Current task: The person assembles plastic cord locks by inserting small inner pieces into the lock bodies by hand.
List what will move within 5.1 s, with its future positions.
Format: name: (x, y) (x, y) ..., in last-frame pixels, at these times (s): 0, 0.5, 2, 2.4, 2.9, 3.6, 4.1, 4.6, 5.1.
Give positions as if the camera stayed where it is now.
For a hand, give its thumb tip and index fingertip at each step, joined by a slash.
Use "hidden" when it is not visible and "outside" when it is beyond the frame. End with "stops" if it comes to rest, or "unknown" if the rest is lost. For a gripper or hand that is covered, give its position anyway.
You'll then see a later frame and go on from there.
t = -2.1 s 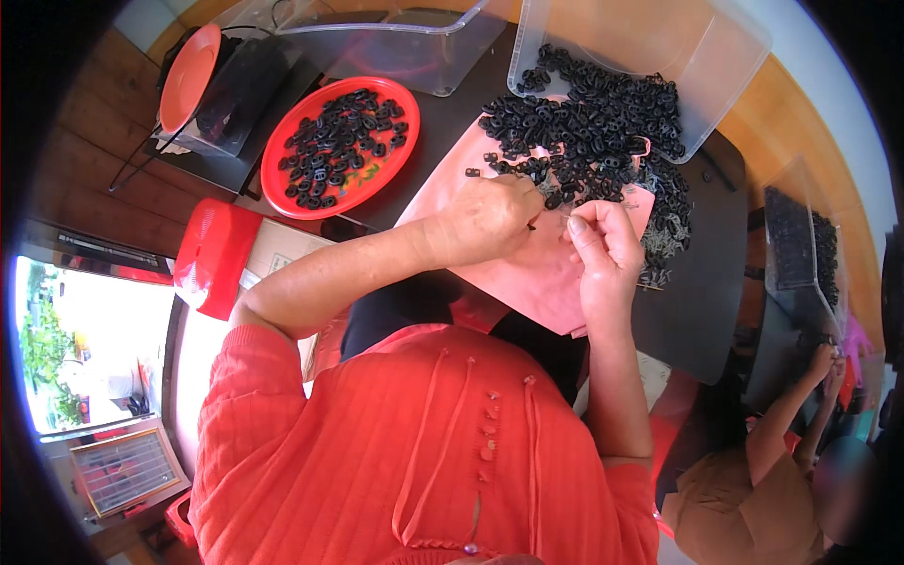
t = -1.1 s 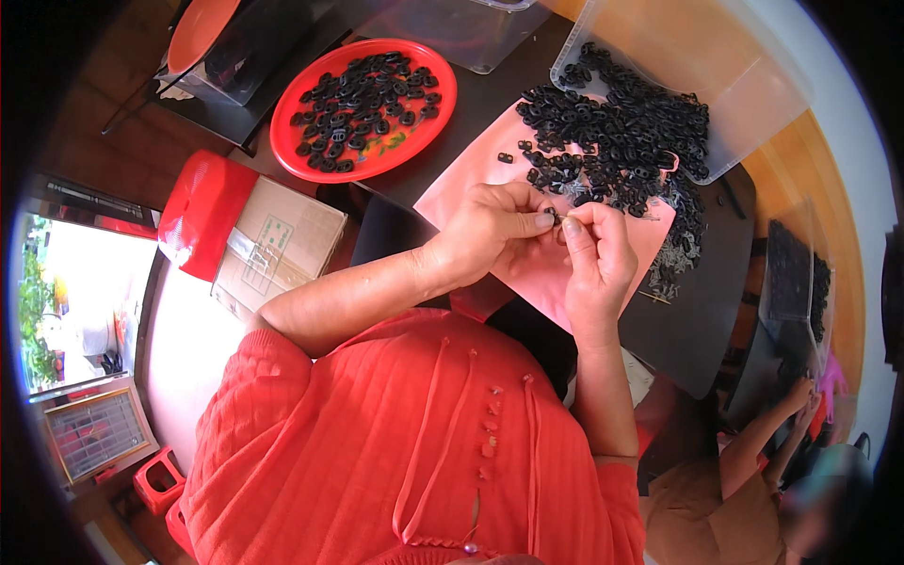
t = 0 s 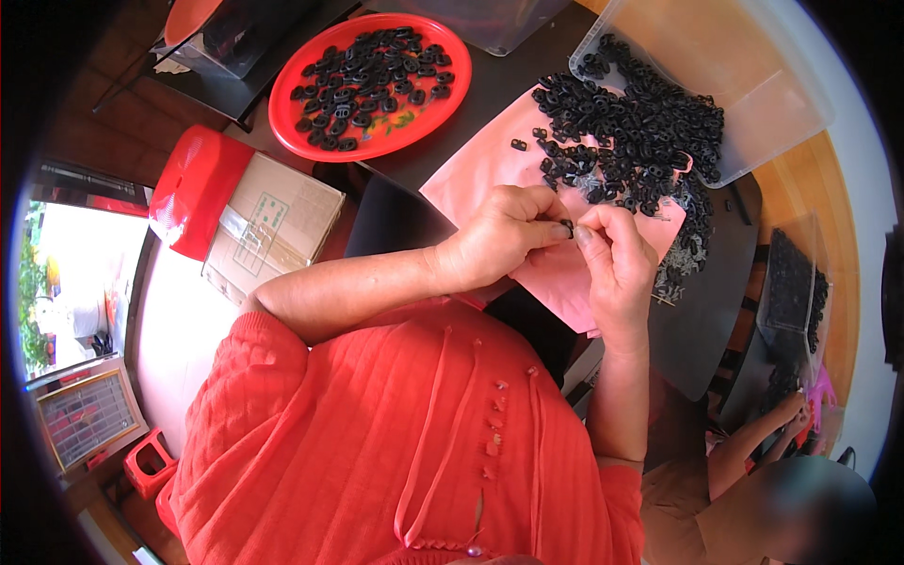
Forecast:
small black cord lock insert: (566, 226) (569, 230) (546, 192) (541, 182) (532, 171) (562, 186) (560, 186) (563, 188) hidden
black oval cord lock body: hidden hidden hidden hidden (550, 145) (581, 176) (577, 177) (571, 181) (566, 205)
left hand: (562, 234)/(562, 234) (564, 232)/(564, 234) (540, 194)/(537, 201) (536, 181)/(532, 190) (529, 171)/(528, 179) (551, 183)/(553, 189) (550, 182)/(551, 190) (553, 186)/(553, 190) (563, 230)/(572, 196)
right hand: (581, 226)/(589, 227) (584, 232)/(589, 231) (569, 155)/(563, 154) (571, 139)/(560, 130) (568, 152)/(566, 142) (593, 184)/(592, 167) (592, 183)/(590, 166) (584, 186)/(583, 169) (588, 199)/(596, 169)

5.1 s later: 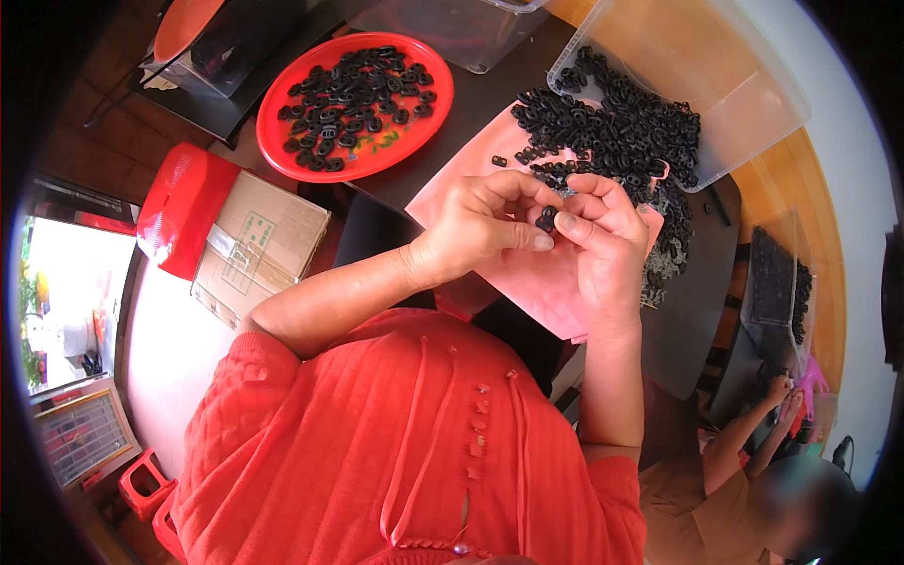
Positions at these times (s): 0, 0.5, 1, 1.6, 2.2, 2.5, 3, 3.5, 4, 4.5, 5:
black oval cord lock body: (547, 219) (546, 216) (538, 217) (539, 222) (541, 234) (540, 239) (539, 250) (543, 253) (485, 174) hidden hidden
left hand: (544, 243)/(551, 209) (538, 227)/(540, 200) (533, 233)/(532, 202) (535, 240)/(537, 207) (543, 260)/(554, 224) (542, 265)/(545, 236) (543, 268)/(542, 245) (549, 285)/(551, 250) (499, 196)/(495, 160) (537, 220)/(549, 213) (560, 230)/(560, 224)
right hand: (567, 212)/(574, 183) (562, 214)/(580, 188) (556, 212)/(560, 198) (557, 217)/(548, 224) (561, 223)/(549, 230) (558, 230)/(542, 236) (559, 238)/(540, 241) (562, 245)/(545, 246) (598, 241)/(586, 239) (626, 246)/(625, 248) (623, 255)/(621, 258)

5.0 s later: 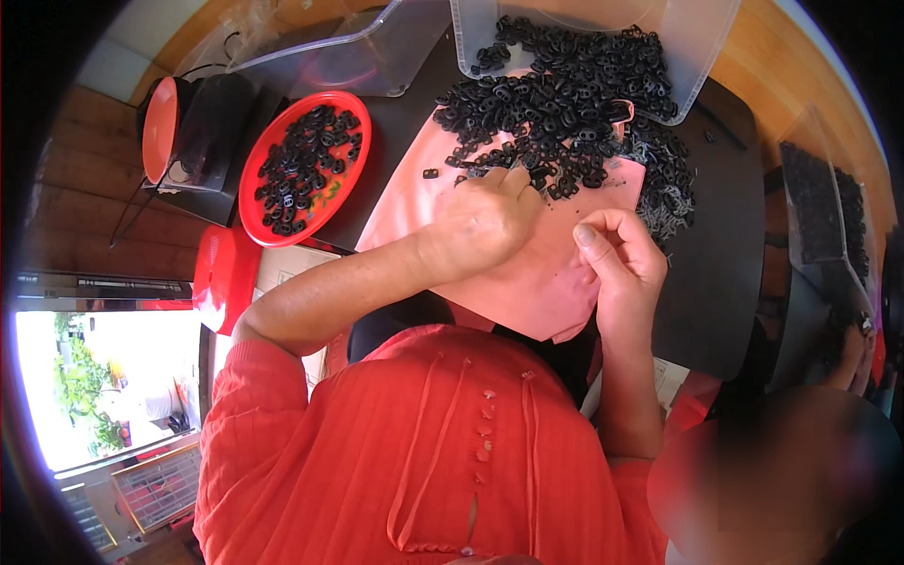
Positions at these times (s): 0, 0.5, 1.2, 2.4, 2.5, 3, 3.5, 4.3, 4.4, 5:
small black cord lock insert: (431, 174) (431, 174) (431, 174) (466, 207) (463, 207) (469, 210) (469, 217) (468, 229) (470, 232) (476, 238)
left hand: (520, 219)/(517, 213) (520, 218)/(516, 213) (514, 250)/(517, 253) (459, 207)/(471, 211) (460, 206)/(470, 213) (463, 209)/(469, 214) (468, 221)/(473, 218) (473, 238)/(472, 231) (472, 237)/(472, 232) (472, 231)/(481, 239)
right hand: (581, 228)/(583, 231) (575, 226)/(580, 230) (531, 254)/(536, 249) (478, 211)/(484, 212) (483, 211)/(487, 213) (485, 212)/(492, 213) (487, 215)/(493, 216) (483, 228)/(487, 227) (486, 229)/(490, 229) (493, 235)/(500, 233)

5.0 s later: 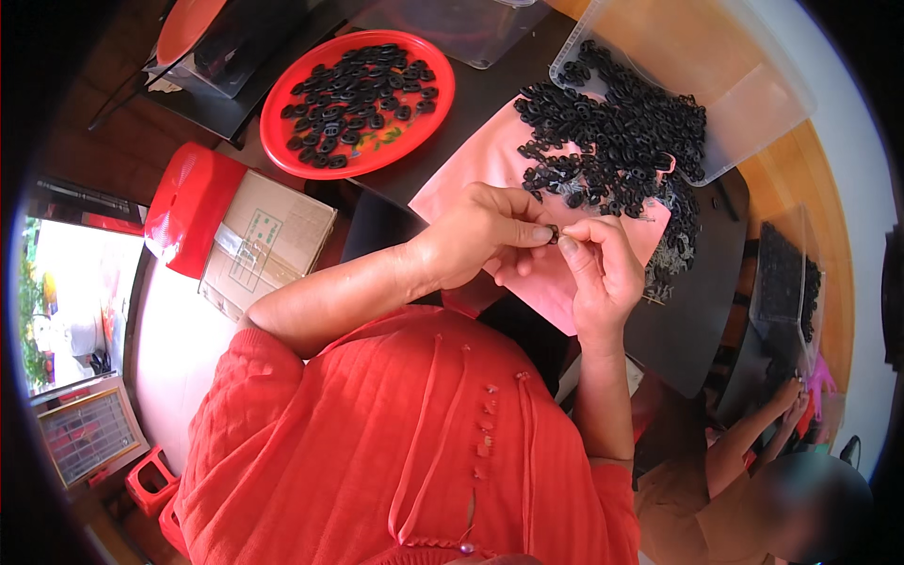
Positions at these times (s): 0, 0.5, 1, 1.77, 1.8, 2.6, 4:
small black cord lock insert: (552, 233) (542, 231) (526, 213) (522, 212) (522, 213) (524, 99) (539, 189)
black oval cord lock body: hidden hidden hidden hidden hidden (518, 187) (550, 182)
left hand: (546, 226)/(547, 235) (538, 231)/(540, 232) (522, 218)/(520, 215) (525, 223)/(521, 222) (525, 223)/(521, 223) (523, 100)/(532, 110) (532, 189)/(535, 189)
right hand: (566, 235)/(574, 235) (549, 239)/(555, 243) (588, 130)/(585, 111) (482, 98)/(481, 89) (479, 101)/(479, 92) (520, 192)/(520, 172) (561, 187)/(561, 180)

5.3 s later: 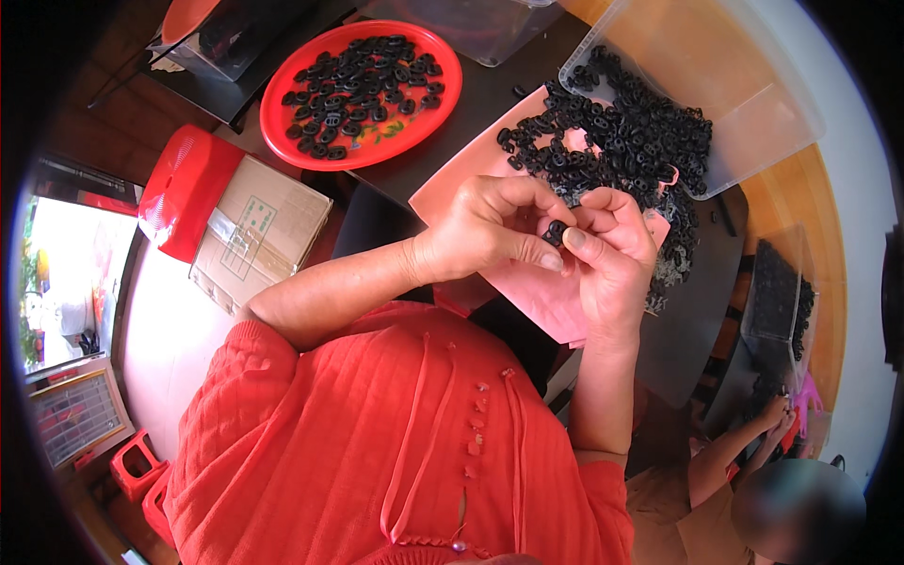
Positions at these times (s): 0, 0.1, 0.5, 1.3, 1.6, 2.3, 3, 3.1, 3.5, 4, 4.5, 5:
black oval cord lock body: (555, 233) (555, 234) (554, 247) (540, 249) (403, 68) hidden hidden hidden hidden hidden hidden hidden
left hand: (557, 263)/(569, 228) (552, 261)/(566, 229) (558, 272)/(552, 243) (544, 284)/(543, 240) (419, 93)/(410, 57) (570, 233)/(571, 223) (587, 250)/(584, 250) (584, 255)/(584, 256) (544, 252)/(546, 254) (504, 165)/(502, 154) (551, 210)/(555, 216) (568, 211)/(567, 209)
right hand: (575, 226)/(588, 196) (575, 229)/(588, 198) (570, 243)/(587, 211) (566, 245)/(576, 220) (639, 259)/(647, 251) (629, 263)/(638, 258) (611, 259)/(618, 252) (601, 265)/(608, 261) (574, 258)/(579, 255) (574, 242)/(580, 237) (584, 213)/(592, 210) (592, 216)/(602, 221)

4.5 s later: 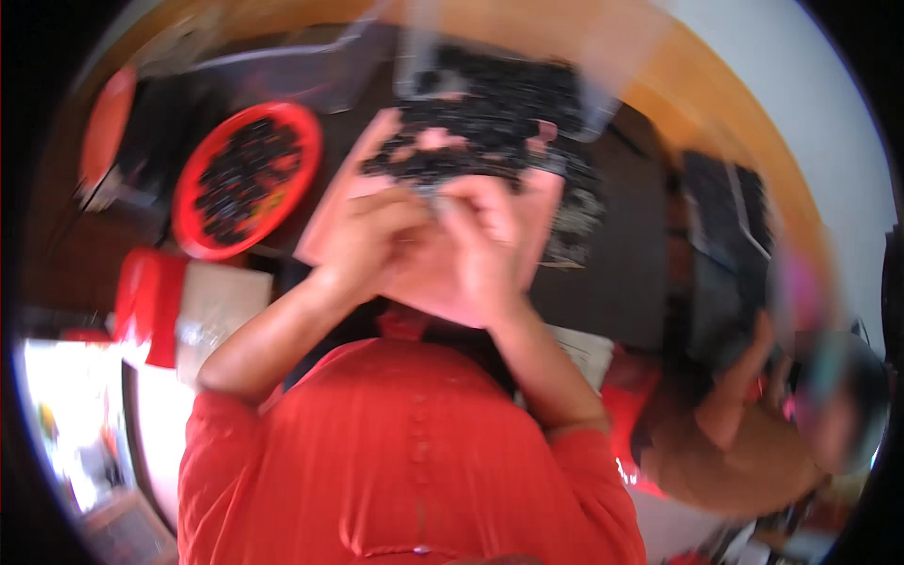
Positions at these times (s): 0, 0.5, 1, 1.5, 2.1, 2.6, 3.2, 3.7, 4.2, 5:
small black cord lock insert: hidden hidden hidden hidden hidden (419, 219) (414, 217) (412, 220) (413, 223) (410, 236)
left hand: (415, 211)/(425, 215) (430, 206)/(430, 205) (435, 212)/(438, 207) (416, 195)/(424, 204) (425, 217)/(431, 217) (408, 217)/(415, 223) (405, 220)/(411, 222) (407, 226)/(411, 227) (407, 230)/(411, 230) (406, 241)/(407, 237)
right hand: (441, 201)/(446, 195) (452, 200)/(461, 200) (458, 199)/(466, 199) (439, 203)/(448, 203) (444, 218)/(448, 212) (427, 218)/(430, 211) (422, 215)/(427, 212) (420, 218)/(425, 214) (419, 228)/(424, 225) (420, 233)/(422, 233)

